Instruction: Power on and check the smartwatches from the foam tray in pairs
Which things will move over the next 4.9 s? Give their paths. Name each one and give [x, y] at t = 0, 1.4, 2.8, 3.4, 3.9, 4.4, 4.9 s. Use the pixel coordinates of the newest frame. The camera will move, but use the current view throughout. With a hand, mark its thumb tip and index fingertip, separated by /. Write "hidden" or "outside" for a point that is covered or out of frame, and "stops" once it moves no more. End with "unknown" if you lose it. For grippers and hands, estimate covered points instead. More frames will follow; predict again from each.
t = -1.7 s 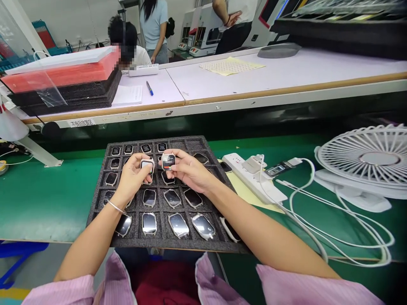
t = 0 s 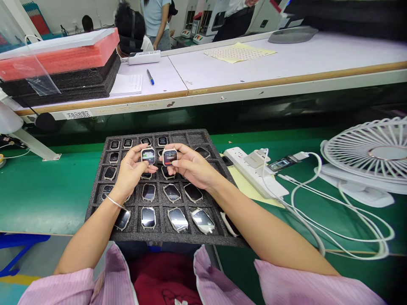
white-cased smartwatch: [148, 156] [148, 158] [177, 132] [177, 136] [177, 140] stops
white-cased smartwatch: [170, 157] [169, 158] [200, 131] [196, 138] stops
white-cased smartwatch: [114, 157] [114, 157] [114, 157] [114, 157] [112, 153] [139, 154] [141, 162]
white-cased smartwatch: hidden hidden [128, 157] [128, 157] [128, 154] [154, 159] [155, 164]
left hand: [151, 162]/[147, 146] [148, 162]/[148, 149] [180, 139]/[177, 129] [117, 150]/[114, 151] [119, 154]/[115, 153] [150, 156]/[145, 153] [149, 164]/[143, 153]
right hand: [170, 164]/[166, 149] [169, 166]/[165, 151] [196, 139]/[194, 126] [160, 151]/[155, 146] [129, 159]/[126, 154] [153, 160]/[150, 153] [158, 166]/[150, 158]

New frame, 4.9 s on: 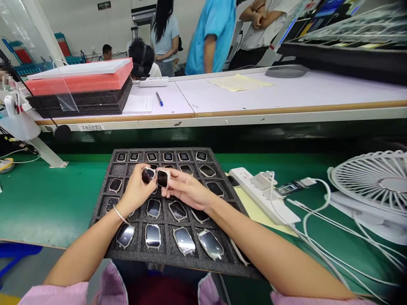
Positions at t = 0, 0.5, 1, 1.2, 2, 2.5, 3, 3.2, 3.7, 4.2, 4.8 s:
white-cased smartwatch: [148, 175] [148, 176] [149, 177] [148, 177] [149, 177] [149, 177] [149, 178] [149, 177] [150, 174] [154, 177] [156, 179]
white-cased smartwatch: [163, 179] [163, 179] [164, 180] [164, 179] [166, 179] [166, 179] [166, 181] [166, 180] [168, 175] [172, 175] [171, 178]
right hand: [167, 182]/[157, 172] [167, 182]/[158, 174] [169, 183]/[159, 174] [169, 183]/[159, 173] [170, 182]/[159, 170] [171, 183]/[159, 172] [171, 184]/[159, 173] [171, 183]/[160, 173] [171, 174]/[162, 167] [171, 178]/[167, 166] [169, 181]/[166, 170]

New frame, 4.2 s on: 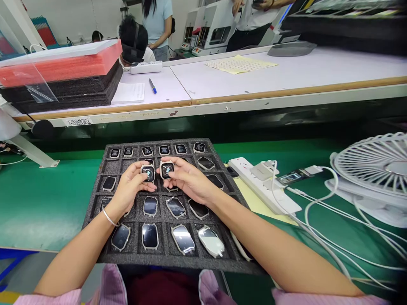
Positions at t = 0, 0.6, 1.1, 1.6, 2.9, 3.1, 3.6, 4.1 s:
white-cased smartwatch: [167, 170] [167, 174] [167, 174] [167, 174] [167, 175] [167, 172] [170, 179] hidden
right hand: [166, 174]/[162, 161] [164, 177]/[160, 166] [164, 180]/[161, 167] [164, 175]/[161, 167] [163, 178]/[160, 167] [166, 179]/[161, 164] [172, 197]/[163, 164] unknown

